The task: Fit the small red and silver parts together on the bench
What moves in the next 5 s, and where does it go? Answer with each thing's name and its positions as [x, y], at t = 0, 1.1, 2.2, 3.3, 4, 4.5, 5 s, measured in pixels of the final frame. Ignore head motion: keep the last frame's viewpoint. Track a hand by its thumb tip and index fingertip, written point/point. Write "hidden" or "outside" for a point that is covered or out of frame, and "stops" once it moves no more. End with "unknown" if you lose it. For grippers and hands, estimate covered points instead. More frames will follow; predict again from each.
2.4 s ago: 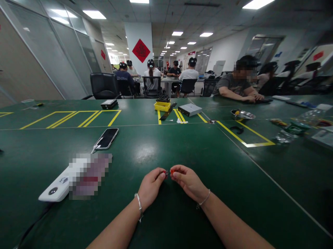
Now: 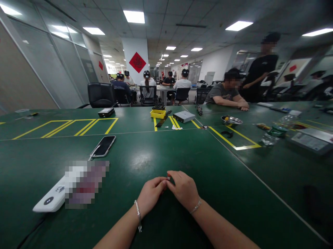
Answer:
small red plastic part: hidden [262, 174] [262, 174] [262, 174] [245, 167] [235, 163] [174, 175]
small silver metal part: [169, 178] [265, 175] hidden hidden [158, 175] [159, 175] [161, 174]
left hand: [166, 182]/[169, 182] [161, 186]/[158, 171] unknown
right hand: [169, 180]/[167, 173] [231, 161]/[235, 152] [259, 172]/[261, 171] [171, 178]/[170, 173] [252, 169]/[254, 166] [235, 164]/[233, 163] [175, 171]/[176, 172]

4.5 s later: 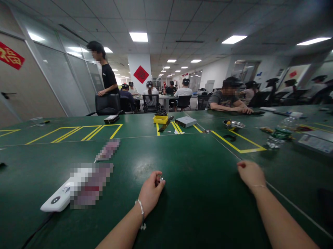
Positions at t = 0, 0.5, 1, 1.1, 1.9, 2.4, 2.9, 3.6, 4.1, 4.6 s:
small red plastic part: [238, 164] [176, 174] [176, 177] [175, 178] [170, 181] [170, 180] [168, 180] [187, 172] hidden hidden
small silver metal part: [162, 179] [164, 178] [164, 179] [164, 179] [166, 181] [165, 180] [165, 180] [184, 173] hidden hidden
left hand: [163, 180]/[163, 176] [165, 181]/[165, 179] [164, 181]/[166, 178] [165, 181]/[166, 178] [167, 184]/[168, 180] [167, 183]/[168, 179] [165, 183]/[166, 180] [165, 191]/[167, 184] [162, 188]/[168, 183] [166, 194]/[171, 184]
right hand: [240, 166]/[238, 166] [178, 172]/[179, 174] [177, 173]/[176, 174] [176, 174]/[175, 175] [170, 183]/[170, 182] [171, 179]/[171, 180] [170, 178]/[167, 181] [187, 170]/[188, 170] [266, 170]/[263, 170] unknown

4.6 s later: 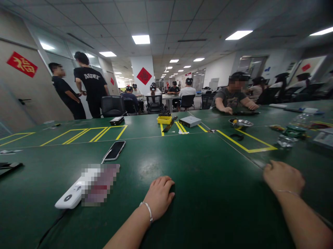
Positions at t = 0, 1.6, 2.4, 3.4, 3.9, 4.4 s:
small red plastic part: hidden hidden [288, 180] hidden hidden [180, 181]
small silver metal part: hidden hidden [183, 183] [176, 183] [172, 182] [171, 181]
left hand: [173, 194]/[177, 184] [174, 196]/[178, 185] [176, 191]/[176, 179] [171, 183]/[174, 179] stops

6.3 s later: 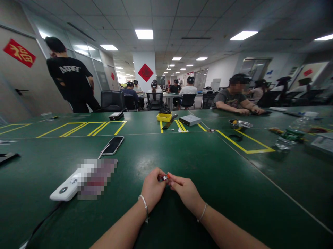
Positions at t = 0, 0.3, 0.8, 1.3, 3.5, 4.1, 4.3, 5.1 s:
small red plastic part: [168, 176] [167, 176] hidden hidden hidden [276, 176] [276, 176] hidden
small silver metal part: [165, 178] [165, 178] [199, 163] hidden hidden hidden hidden [168, 179]
left hand: [166, 180]/[166, 179] [165, 181]/[166, 180] [168, 187]/[171, 183] [159, 179]/[166, 175] [175, 196]/[178, 182] [173, 184]/[174, 178] [173, 185]/[174, 180] [166, 178]/[172, 177]
right hand: [171, 182]/[166, 174] [170, 184]/[166, 174] [201, 162]/[199, 161] [272, 174]/[273, 172] [267, 172]/[263, 169] [192, 174]/[185, 168] [178, 184]/[171, 176] [260, 171]/[261, 170]

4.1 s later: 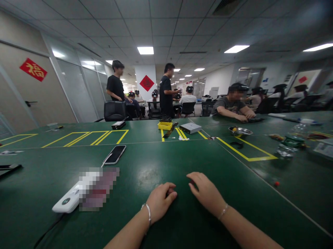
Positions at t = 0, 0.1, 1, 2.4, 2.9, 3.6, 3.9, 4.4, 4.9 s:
small red plastic part: [276, 184] [276, 184] hidden [176, 188] [176, 187] [176, 185] [172, 186] [170, 186] [175, 183]
left hand: [175, 194]/[176, 188] [175, 195]/[176, 190] [167, 187]/[174, 187] [169, 187]/[171, 185] [168, 189]/[169, 183] [169, 186]/[169, 180] [170, 189]/[171, 185] [169, 189]/[169, 184] [172, 193]/[172, 183]
right hand: [193, 183]/[187, 177] [180, 194]/[173, 186] [264, 179]/[265, 179] [178, 179]/[177, 182] [177, 180]/[176, 183] [177, 182]/[175, 182] [172, 185]/[172, 185] [173, 184]/[168, 186] [175, 183]/[174, 182]

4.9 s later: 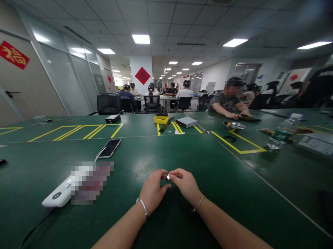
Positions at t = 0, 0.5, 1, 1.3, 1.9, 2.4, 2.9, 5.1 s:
small red plastic part: [170, 174] [265, 168] [265, 170] [265, 171] hidden hidden hidden hidden
small silver metal part: [168, 177] [263, 168] [265, 170] [267, 172] hidden hidden hidden [168, 168]
left hand: [167, 185]/[167, 175] [167, 188]/[168, 179] [167, 188]/[168, 177] [170, 192]/[170, 175] [170, 193]/[171, 177] [169, 192]/[171, 177] [170, 180]/[169, 171] [167, 168]/[169, 168]
right hand: [171, 175]/[170, 175] [260, 170]/[260, 168] [244, 163]/[243, 158] [173, 189]/[168, 176] [259, 169]/[275, 171] [259, 168]/[270, 171] [258, 168]/[271, 169] [249, 165]/[246, 166]

